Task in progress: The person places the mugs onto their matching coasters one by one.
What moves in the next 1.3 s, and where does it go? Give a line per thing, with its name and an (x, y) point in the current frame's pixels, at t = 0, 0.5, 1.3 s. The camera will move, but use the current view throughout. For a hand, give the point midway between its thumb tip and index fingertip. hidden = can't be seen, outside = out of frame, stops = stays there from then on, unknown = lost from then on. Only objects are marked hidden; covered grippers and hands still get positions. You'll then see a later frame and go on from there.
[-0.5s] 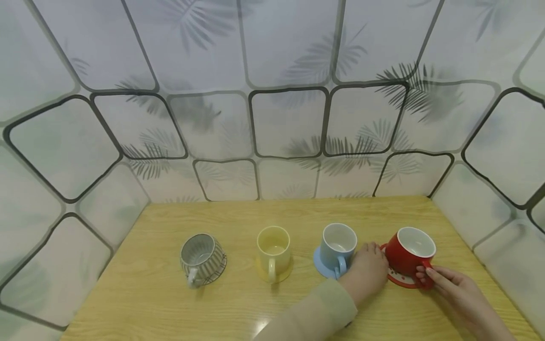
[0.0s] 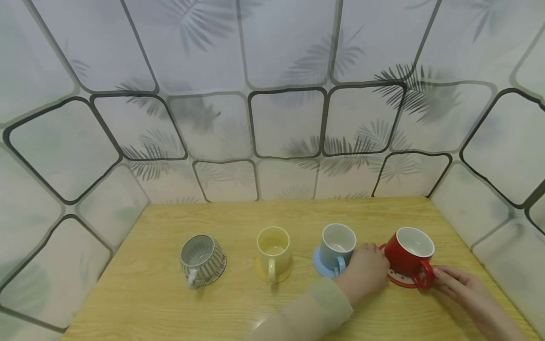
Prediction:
right hand: (430, 269) (435, 264) (435, 255)

